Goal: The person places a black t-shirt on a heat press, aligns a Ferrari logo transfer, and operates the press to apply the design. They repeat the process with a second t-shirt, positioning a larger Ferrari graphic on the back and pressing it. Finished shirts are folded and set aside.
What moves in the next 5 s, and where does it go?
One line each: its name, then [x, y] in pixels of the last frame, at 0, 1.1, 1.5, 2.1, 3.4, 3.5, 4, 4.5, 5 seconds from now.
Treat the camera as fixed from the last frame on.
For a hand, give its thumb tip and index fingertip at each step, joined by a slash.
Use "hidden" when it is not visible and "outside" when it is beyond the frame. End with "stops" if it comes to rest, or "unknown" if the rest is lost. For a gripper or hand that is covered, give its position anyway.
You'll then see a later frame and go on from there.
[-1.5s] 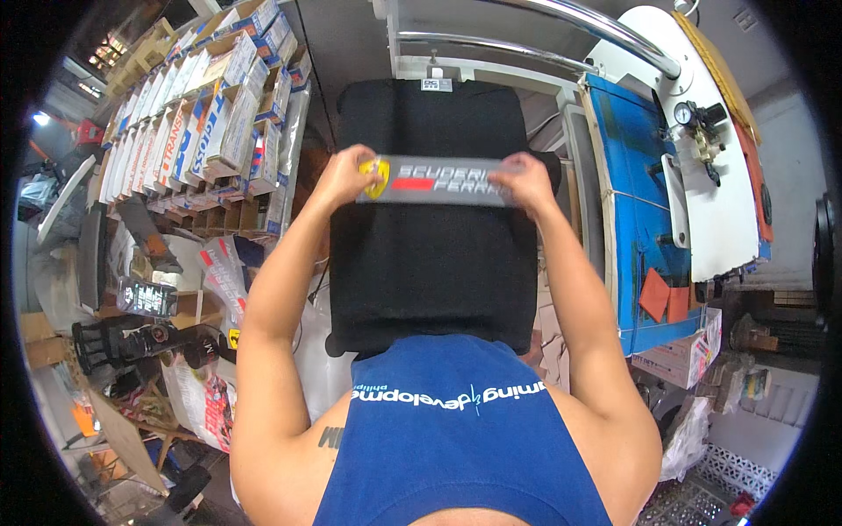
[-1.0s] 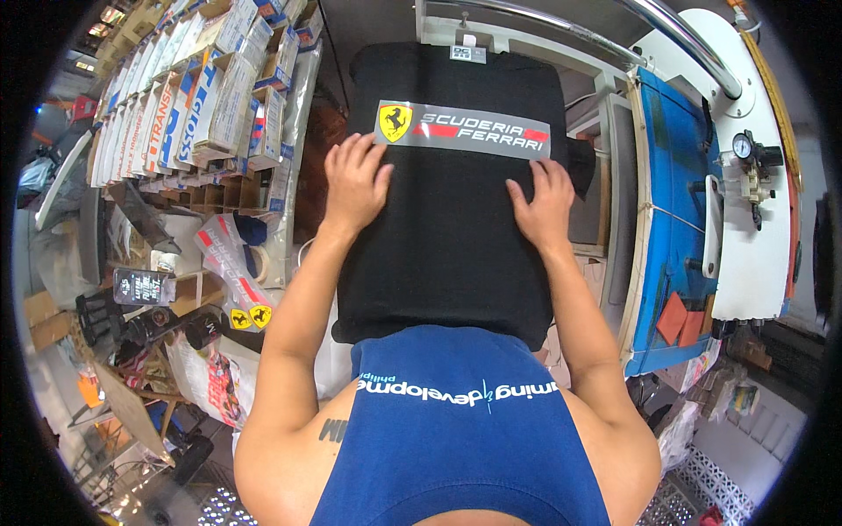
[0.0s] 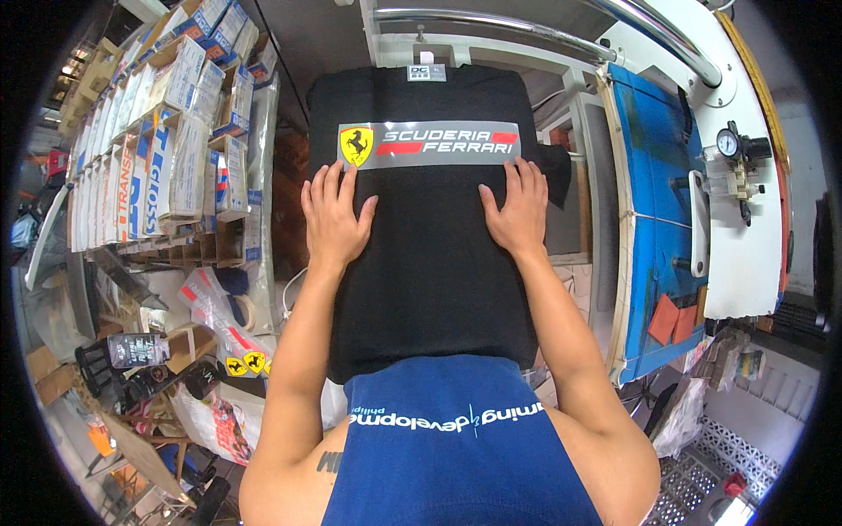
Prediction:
left hand: [370, 200]/[351, 166] [367, 197]/[347, 165] [371, 198]/[349, 167] [369, 196]/[346, 164] [364, 201]/[342, 171] [364, 201]/[342, 171] [358, 183]/[343, 162] [266, 178]/[289, 170] [238, 173]/[252, 160]
right hand: [485, 189]/[510, 163] [483, 188]/[509, 163] [485, 188]/[508, 162] [484, 188]/[507, 162] [479, 193]/[503, 169] [480, 194]/[503, 169] [488, 179]/[507, 164] [568, 170]/[542, 163] [591, 167]/[583, 155]

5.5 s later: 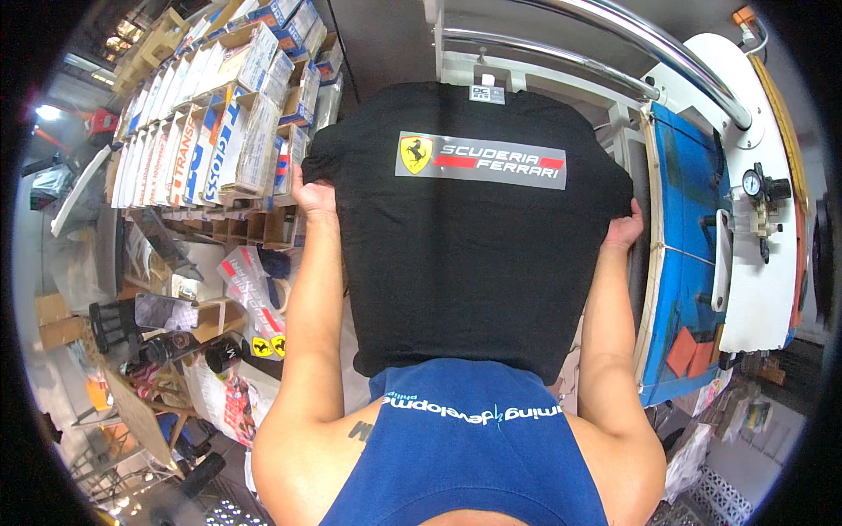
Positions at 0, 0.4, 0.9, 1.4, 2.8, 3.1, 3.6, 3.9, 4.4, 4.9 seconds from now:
blue and white heat press head: [713, 243] [713, 243] [713, 243] [711, 242] [474, 244] [486, 248] stops
left hand: [291, 162]/[308, 148] [289, 163]/[303, 150] [356, 289]/[359, 294] [380, 350]/[384, 356] [368, 401]/[373, 403] [394, 420]/[399, 422] [438, 515]/[435, 514] outside stops
right hand: [632, 197]/[622, 182] [629, 198]/[620, 182] [693, 329]/[696, 331] [725, 319]/[724, 328] [474, 348]/[573, 349] [432, 441]/[435, 437] outside outside outside outside

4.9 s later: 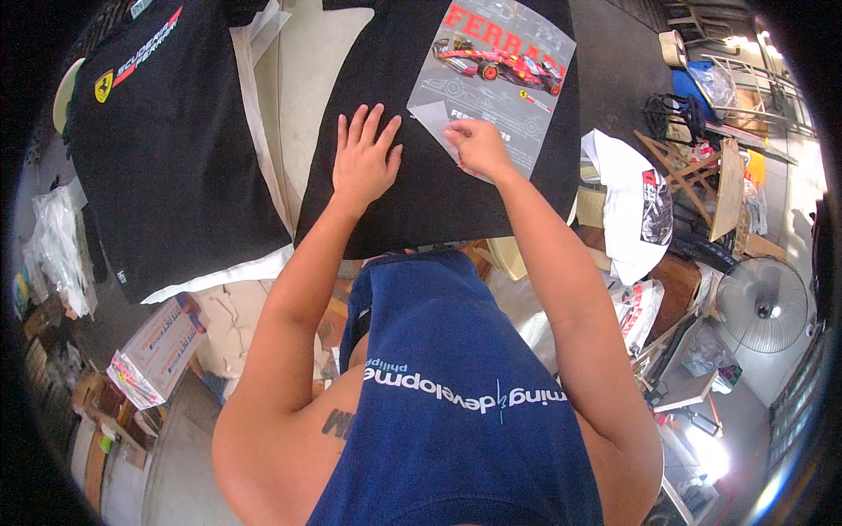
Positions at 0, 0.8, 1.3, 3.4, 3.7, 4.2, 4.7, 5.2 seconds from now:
black t-shirt with Ferrari car graphic: [441, 131] [441, 131] [418, 98] outside [364, 519] [341, 457] [353, 475] [352, 477]
large translucent transfer film: [493, 87] [628, 98] [536, 343] hidden hidden hidden hidden hidden
left hand: [397, 147]/[399, 116] [385, 170]/[388, 141] outside outside outside [376, 443]/[369, 450] [366, 455]/[365, 459] [409, 480]/[409, 483]
right hand: [446, 135]/[447, 131] [687, 175]/[690, 171] [480, 395]/[484, 391] outside outside [232, 459]/[237, 461] [344, 500]/[343, 502] [339, 506]/[336, 503]

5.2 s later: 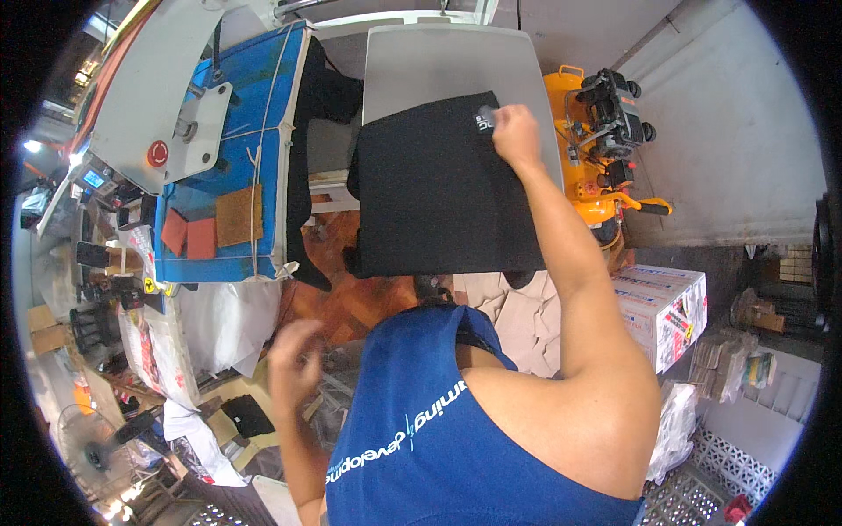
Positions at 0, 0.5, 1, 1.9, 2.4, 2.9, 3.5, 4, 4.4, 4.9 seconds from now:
black t-shirt with logo transfer strip: [305, 158] [305, 158] [305, 158] [305, 158] [305, 158] [305, 158] [305, 158] [252, 166] [209, 145] [198, 67]
blue and white heat press head: [204, 134] [204, 134] [223, 149] [290, 145] [441, 71] [454, 89] [449, 73] [455, 80] stops
small clear film square: [485, 118] [502, 224] outside [141, 399] hidden hidden hidden hidden hidden hidden
left hand: [316, 347]/[316, 328] [157, 225]/[140, 204] [214, 206]/[186, 180] [214, 280]/[214, 275] [535, 190]/[557, 166] [529, 222]/[518, 224] [555, 232]/[560, 222] [187, 247]/[207, 259] [133, 192]/[138, 189] [101, 145]/[111, 136]
right hand: [503, 110]/[506, 113] [532, 172]/[530, 174] [375, 265]/[382, 264] [303, 334]/[309, 333] [539, 250]/[546, 247] [587, 128]/[621, 109] [552, 76]/[605, 69] [347, 249]/[352, 247] [327, 95]/[323, 102] outside

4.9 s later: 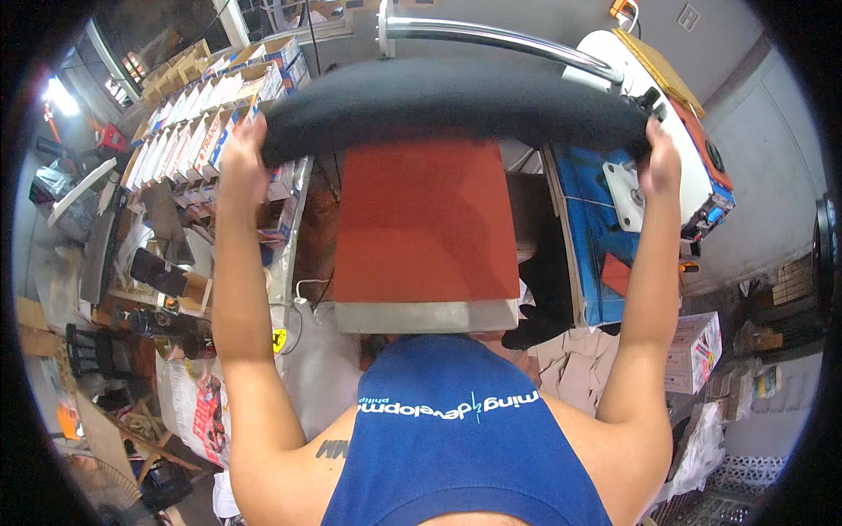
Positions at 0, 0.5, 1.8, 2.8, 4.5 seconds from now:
black t-shirt with logo transfer strip: [447, 105] [430, 212] [462, 195] [453, 191] [452, 190]
left hand: [262, 122]/[271, 121] [341, 189]/[341, 183] [487, 98]/[486, 92] [387, 243]/[369, 234] [388, 236]/[382, 224]
right hand: [651, 119]/[641, 112] [521, 194]/[521, 200] [541, 195]/[551, 196] [548, 248]/[544, 244] [530, 244]/[521, 249]

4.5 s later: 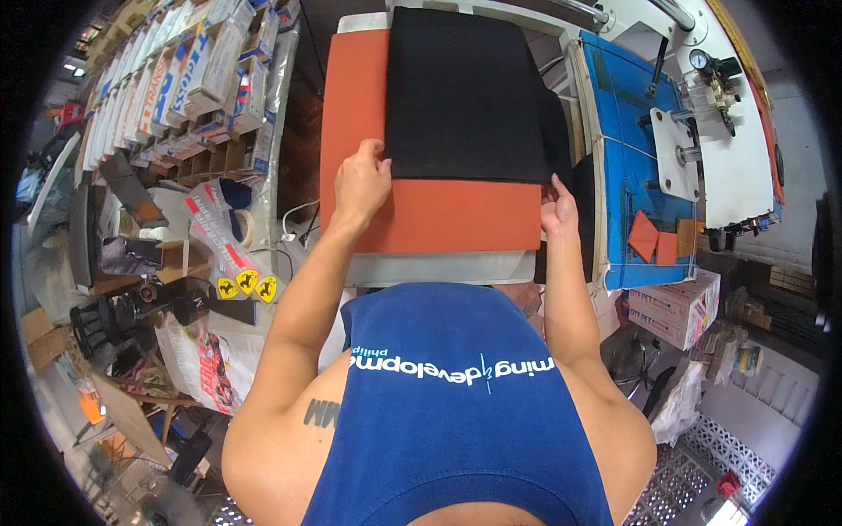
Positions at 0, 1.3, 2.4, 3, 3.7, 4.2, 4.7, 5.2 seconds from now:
small DC logo label transfer: hidden [213, 24] [398, 161] [458, 182] [421, 134] stops
left hand: [387, 160]/[379, 145] [216, 69]/[232, 50] [370, 161]/[374, 156] [437, 178]/[442, 174] [370, 154]/[385, 147] [396, 151]/[412, 142] [391, 152]/[402, 141] [376, 150]/[394, 135]
right hand: [554, 172]/[543, 175] [546, 236]/[549, 233] [457, 203]/[453, 198] [468, 180]/[465, 180] [430, 129]/[439, 125] [435, 134]/[436, 122] stops

